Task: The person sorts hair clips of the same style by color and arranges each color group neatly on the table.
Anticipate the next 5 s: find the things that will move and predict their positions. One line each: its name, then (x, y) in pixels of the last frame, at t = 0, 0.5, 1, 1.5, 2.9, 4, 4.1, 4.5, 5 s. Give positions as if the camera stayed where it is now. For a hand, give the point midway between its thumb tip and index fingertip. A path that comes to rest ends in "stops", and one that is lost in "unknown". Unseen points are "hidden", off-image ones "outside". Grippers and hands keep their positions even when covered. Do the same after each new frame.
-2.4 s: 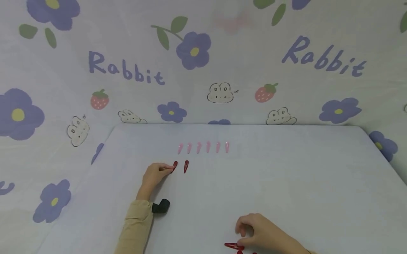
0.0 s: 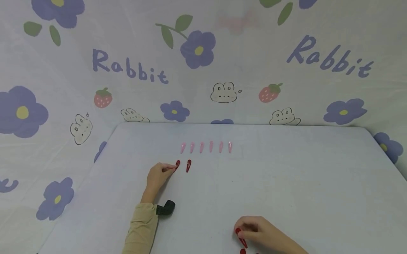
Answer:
red hair clip: (242, 238) (242, 230) (233, 208) (222, 185) (199, 165) stops
right hand: (238, 224) (236, 217) (231, 201) (222, 177) (202, 160) (201, 158) (201, 157) (201, 159) (202, 160)

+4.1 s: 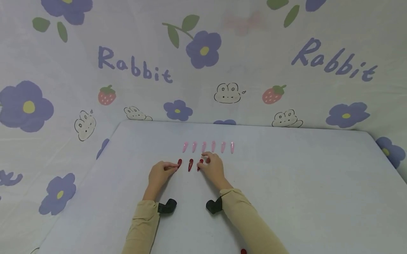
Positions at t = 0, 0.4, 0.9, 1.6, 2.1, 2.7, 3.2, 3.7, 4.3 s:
right hand: (204, 157) (203, 159) (205, 160) (203, 161) (203, 160) (211, 161) (220, 176) (237, 204) (236, 220)

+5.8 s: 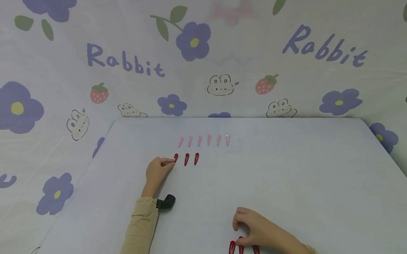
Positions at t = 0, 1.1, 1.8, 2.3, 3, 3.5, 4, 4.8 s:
red hair clip: (232, 248) (231, 245) (231, 233) (234, 229) (227, 201) (221, 182) (211, 164) (207, 159)
right hand: (236, 226) (230, 232) (229, 219) (232, 216) (227, 193) (223, 175) (214, 159) (211, 155)

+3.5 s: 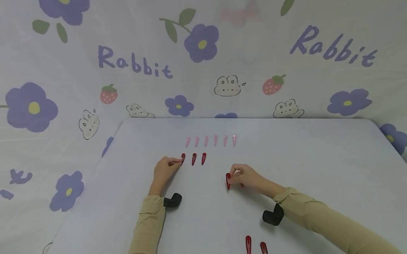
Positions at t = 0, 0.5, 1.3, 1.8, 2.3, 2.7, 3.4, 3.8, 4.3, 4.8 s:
red hair clip: (228, 181) (218, 163) (214, 158) stops
right hand: (230, 175) (221, 159) (218, 155) (217, 154) (217, 153) (217, 153) (216, 152) (216, 154) stops

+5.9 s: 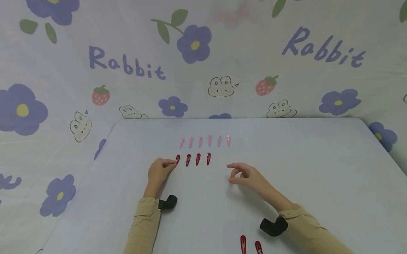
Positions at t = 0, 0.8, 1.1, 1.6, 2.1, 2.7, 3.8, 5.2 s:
red hair clip: (243, 245) (243, 245) (243, 245) (243, 245) (242, 237) (241, 240) (241, 230) (236, 169)
right hand: (229, 168) (238, 212) (238, 222) (235, 229) (239, 224) (240, 226) (241, 219) (236, 164)

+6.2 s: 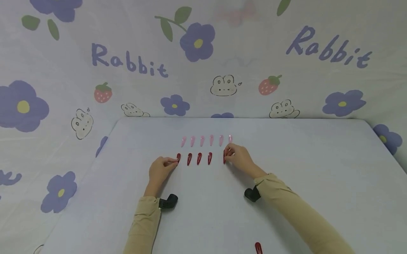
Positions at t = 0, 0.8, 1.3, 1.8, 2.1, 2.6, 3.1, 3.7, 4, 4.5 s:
right hand: (226, 154) (223, 151) (222, 151) (222, 153) (222, 154) (223, 153) (230, 155) (247, 171) (255, 186) (259, 212)

